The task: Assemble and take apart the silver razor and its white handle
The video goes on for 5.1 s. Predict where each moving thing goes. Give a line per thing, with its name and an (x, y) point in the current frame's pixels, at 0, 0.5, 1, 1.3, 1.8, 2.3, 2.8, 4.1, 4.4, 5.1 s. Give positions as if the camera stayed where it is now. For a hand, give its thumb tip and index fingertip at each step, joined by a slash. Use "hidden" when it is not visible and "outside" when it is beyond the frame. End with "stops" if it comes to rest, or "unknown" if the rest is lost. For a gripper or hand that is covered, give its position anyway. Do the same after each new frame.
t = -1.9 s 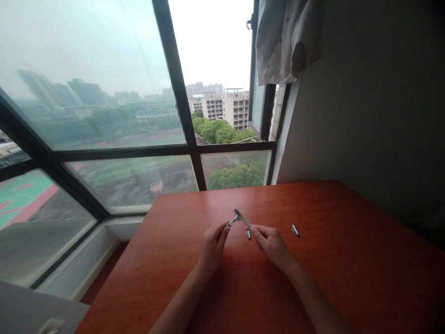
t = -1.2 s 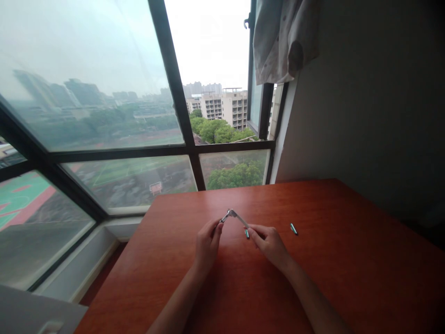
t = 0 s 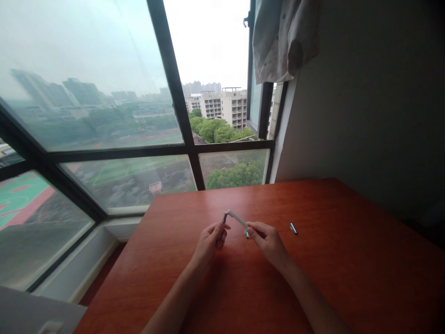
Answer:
left hand: (224, 223)/(228, 229) (226, 224)/(229, 230) (227, 224)/(231, 231) (225, 224)/(229, 229) (227, 224)/(230, 232) (226, 224)/(229, 230) (223, 224)/(226, 230) (222, 224)/(224, 221) (223, 224)/(224, 222) (223, 224)/(224, 227)

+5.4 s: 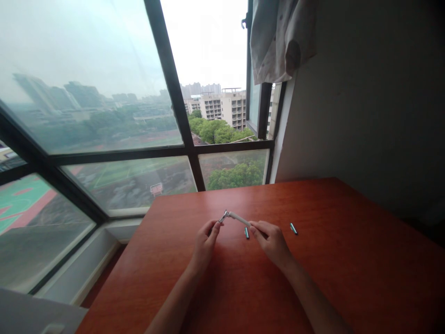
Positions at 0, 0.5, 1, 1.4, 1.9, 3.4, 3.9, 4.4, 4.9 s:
silver razor: (220, 221) (221, 221) (223, 222) (223, 222) (223, 222) (224, 223) (225, 225) (225, 226) (227, 228)

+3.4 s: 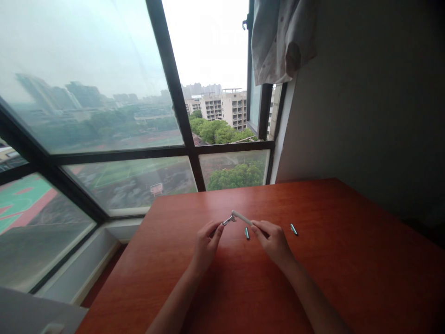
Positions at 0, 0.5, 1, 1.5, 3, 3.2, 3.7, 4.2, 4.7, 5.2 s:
long white handle: (252, 225) (252, 226) (251, 228) (253, 227) (251, 228) (251, 228) (252, 230) (250, 231) stops
right hand: (253, 227)/(247, 225) (254, 228)/(249, 226) (254, 230)/(249, 229) (255, 228)/(250, 228) (253, 230)/(248, 230) (252, 230)/(248, 231) (251, 227)/(248, 237) (250, 228)/(243, 236) stops

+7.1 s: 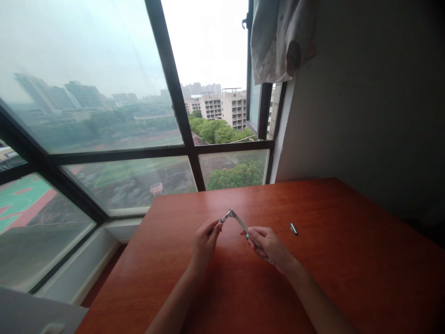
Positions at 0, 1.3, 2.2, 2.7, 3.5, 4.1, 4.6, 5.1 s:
silver razor: (222, 220) (223, 222) (225, 226) (226, 229) (226, 228) stops
left hand: (222, 225)/(224, 224) (223, 223)/(227, 228) (223, 225)/(228, 229) (226, 228)/(232, 234) (225, 227)/(231, 234) (226, 226)/(229, 227) stops
right hand: (249, 229)/(241, 235) (248, 231)/(244, 229) (252, 229)/(247, 226) (251, 230)/(246, 227) (251, 230)/(246, 229) (252, 226)/(249, 241) (253, 225)/(250, 240) (253, 225)/(253, 243)

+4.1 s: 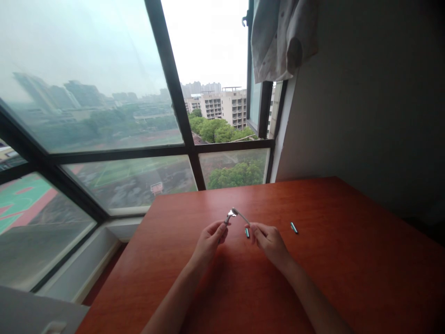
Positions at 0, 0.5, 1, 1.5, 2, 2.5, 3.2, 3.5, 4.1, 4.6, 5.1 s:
long white handle: (251, 226) (252, 226) (252, 226) (253, 224) (252, 227) (250, 233) (252, 225) (257, 224) (258, 224) (257, 225) (268, 221)
right hand: (253, 225)/(250, 240) (253, 224)/(250, 239) (254, 224)/(254, 241) (254, 224)/(254, 241) (253, 225)/(251, 240) (251, 226)/(247, 238) (253, 226)/(250, 236) (257, 227)/(251, 225) (257, 227)/(251, 226) (256, 227)/(250, 226) (265, 218)/(263, 225)

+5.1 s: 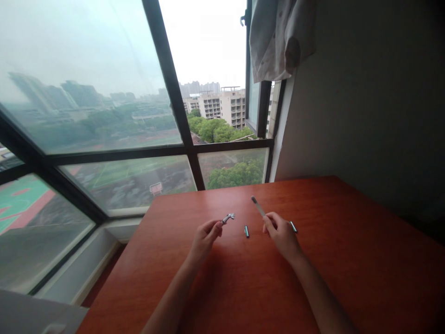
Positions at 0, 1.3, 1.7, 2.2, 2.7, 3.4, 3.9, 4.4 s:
silver razor: (224, 222) (228, 223) (228, 223) (227, 223) (227, 222) (228, 221) (238, 228) (240, 229)
long white handle: (267, 221) (288, 230) (289, 231) stops
small green-striped razor cartridge: (246, 232) (246, 232) (246, 232) (246, 232) (246, 232) (247, 232) (253, 219) (252, 221)
left hand: (222, 224)/(226, 228) (225, 226)/(228, 231) (225, 226)/(228, 231) (225, 226)/(228, 231) (225, 226)/(228, 230) (226, 225)/(229, 226) (238, 232)/(241, 232) (240, 235)/(242, 232)
right hand: (265, 217)/(262, 225) (288, 229)/(291, 233) (288, 229)/(291, 233) (293, 222)/(297, 229) (254, 238)/(250, 227) (250, 236)/(250, 235) (259, 225)/(252, 215) (259, 229)/(251, 215)

